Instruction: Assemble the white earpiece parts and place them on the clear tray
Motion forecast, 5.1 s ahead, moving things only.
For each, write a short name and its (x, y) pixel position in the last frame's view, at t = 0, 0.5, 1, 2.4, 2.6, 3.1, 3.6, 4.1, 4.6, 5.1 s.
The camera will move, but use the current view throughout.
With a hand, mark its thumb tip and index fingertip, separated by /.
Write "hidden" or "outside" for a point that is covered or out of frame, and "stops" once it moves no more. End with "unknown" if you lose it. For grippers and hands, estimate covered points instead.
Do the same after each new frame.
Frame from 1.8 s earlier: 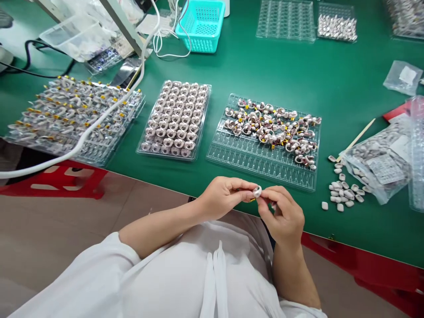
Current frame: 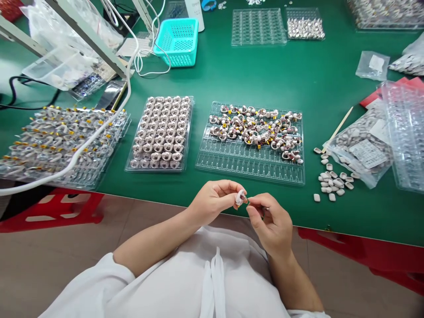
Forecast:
metal tweezers: (262, 211) (258, 195) (256, 194) (258, 196) (256, 193) (256, 192) (265, 200) (261, 198) stops
left hand: (247, 198)/(245, 198) (247, 194)/(247, 192) (243, 197)/(247, 190) (241, 204)/(246, 197) (242, 202)/(248, 194) (243, 196)/(249, 192) (241, 196)/(242, 193) (239, 196)/(243, 193) (242, 196)/(247, 191) (242, 198)/(248, 192)
right hand: (251, 209)/(249, 204) (241, 201)/(247, 197) (243, 197)/(247, 197) (241, 201)/(249, 203) (240, 200)/(248, 200) (243, 201)/(248, 197) (250, 205)/(249, 204) (242, 204)/(242, 197) (244, 197)/(246, 197) (244, 198)/(246, 198)

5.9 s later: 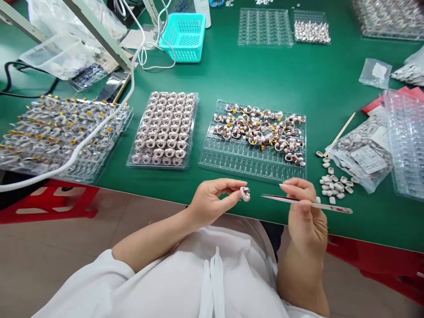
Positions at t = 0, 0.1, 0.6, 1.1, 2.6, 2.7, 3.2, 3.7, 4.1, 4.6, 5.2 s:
white earpiece body: (245, 193) (244, 193) (244, 195) (244, 195) (244, 199) (244, 198) (244, 199) (245, 198) (246, 197) (246, 200) (245, 203)
metal tweezers: (307, 203) (309, 205) (301, 215) (291, 209) (278, 196) (281, 199) (284, 200) (270, 198) (267, 195) stops
left hand: (243, 193)/(246, 186) (241, 193)/(245, 186) (240, 193)/(248, 189) (240, 193)/(249, 189) (240, 197)/(248, 196) (240, 195)/(249, 194) (239, 198)/(248, 198) (245, 197)/(251, 194) (245, 197)/(253, 190) (248, 200)/(256, 193) (245, 201)/(256, 197)
right hand: (302, 201)/(282, 192) (297, 201)/(281, 195) (281, 213)/(283, 206) (272, 207)/(272, 201) (273, 196)/(270, 195) (273, 197)/(270, 196) (279, 198)/(272, 198) (248, 201)/(249, 194) (248, 197)/(251, 195) (248, 198)/(252, 198) (246, 201)/(252, 201)

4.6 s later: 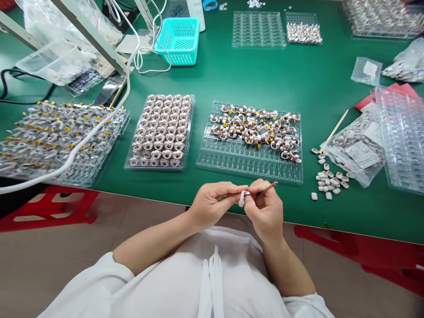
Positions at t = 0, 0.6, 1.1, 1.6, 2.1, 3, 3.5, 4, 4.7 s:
white earpiece body: (243, 198) (242, 200) (239, 211) (241, 197) (239, 187) (243, 192) (244, 195) (244, 196) (249, 197)
metal tweezers: (264, 192) (262, 194) (265, 205) (259, 190) (267, 197) (262, 190) (262, 189) (262, 192) (264, 195)
left hand: (245, 197)/(252, 191) (241, 198)/(252, 194) (240, 207)/(253, 204) (243, 195)/(248, 191) (242, 186)/(243, 185) (242, 191)/(246, 188) (241, 193)/(246, 189) (241, 196)/(245, 193) (244, 200)/(252, 192)
right hand: (245, 195)/(249, 195) (244, 198)/(249, 199) (243, 209)/(249, 208) (242, 195)/(246, 195) (247, 202)/(253, 197) (247, 195)/(245, 197) (247, 196)/(246, 196) (245, 197)/(249, 196) (249, 200)/(250, 195)

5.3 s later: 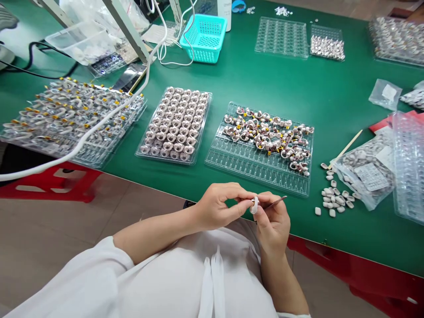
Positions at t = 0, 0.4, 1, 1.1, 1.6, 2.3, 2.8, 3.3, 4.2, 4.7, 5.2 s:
white earpiece body: (255, 205) (256, 207) (253, 207) (253, 208) (245, 196) (244, 192) (244, 193) (245, 197) (245, 201) (244, 201) (244, 196)
metal tweezers: (273, 204) (273, 205) (272, 208) (273, 208) (288, 208) (290, 220) (290, 216) (290, 207) (290, 215) (265, 253) (330, 235)
left hand: (251, 203)/(260, 201) (251, 205)/(264, 201) (250, 206)/(260, 204) (251, 207)/(259, 204) (250, 196)/(247, 196) (247, 191)/(247, 188) (248, 194)/(248, 189) (248, 198)/(249, 195) (250, 203)/(247, 200) (248, 202)/(246, 202) (247, 197)/(244, 200)
right hand: (257, 206)/(259, 200) (257, 205)/(258, 203) (254, 209)/(256, 204) (254, 208)/(256, 205) (279, 204)/(265, 200) (275, 215)/(276, 207) (273, 212)/(272, 205) (276, 206)/(271, 201) (271, 213)/(263, 208) (258, 234)/(244, 238) (303, 228)/(296, 219)

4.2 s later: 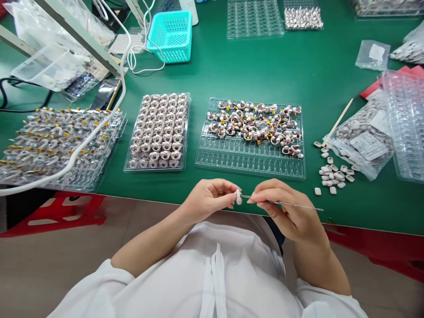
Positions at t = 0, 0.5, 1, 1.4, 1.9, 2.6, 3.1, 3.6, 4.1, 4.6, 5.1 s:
white earpiece body: (238, 196) (238, 196) (236, 192) (242, 187) (242, 181) (243, 186) (236, 199) (236, 191) stops
metal tweezers: (282, 203) (264, 246) (325, 216) (395, 207) (334, 206) (256, 205) (262, 212) (259, 212) (273, 203) (266, 207) (269, 202)
small white earpiece cap: hidden hidden hidden hidden hidden (253, 184) (249, 189) (247, 193) (246, 192) (245, 191) (243, 191)
left hand: (243, 198)/(241, 195) (242, 197)/(241, 197) (239, 192)/(237, 195) (244, 185)/(243, 191) (246, 181)/(246, 186) (246, 184)/(250, 186) (238, 196)/(244, 199) (239, 189)/(244, 190) (243, 190)/(244, 191) (241, 185)/(241, 185) (242, 189)/(243, 188)
right hand: (264, 204)/(254, 201) (254, 228)/(241, 234) (299, 213)/(290, 206) (379, 204)/(371, 193) (332, 183)/(329, 179) (254, 191)/(253, 185) (251, 194)/(251, 187) (250, 201)/(250, 198) (248, 198)/(247, 196) (249, 197)/(247, 191) (247, 195)/(245, 190)

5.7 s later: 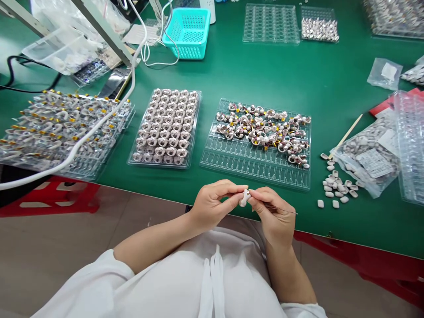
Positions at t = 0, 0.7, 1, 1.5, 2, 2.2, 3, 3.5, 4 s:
white earpiece body: (244, 198) (247, 198) (248, 198) (249, 204) (246, 210) (248, 210) (254, 216) (253, 206) (229, 194)
metal tweezers: (278, 209) (274, 201) (273, 201) (274, 203) (265, 207) (262, 213) (277, 235) (264, 216) (234, 203)
left hand: (244, 196)/(250, 191) (243, 197)/(252, 191) (243, 200)/(252, 191) (245, 203)/(256, 197) (249, 209)/(244, 203) (249, 206)/(239, 193) (249, 222)/(261, 199) (251, 222)/(259, 193) (225, 197)/(228, 197)
right hand: (250, 200)/(251, 196) (251, 198)/(248, 192) (252, 198)/(248, 192) (251, 202)/(248, 197) (248, 210)/(244, 199) (248, 212)/(239, 199) (249, 217)/(240, 215) (251, 207)/(245, 199) (237, 202)/(233, 183)

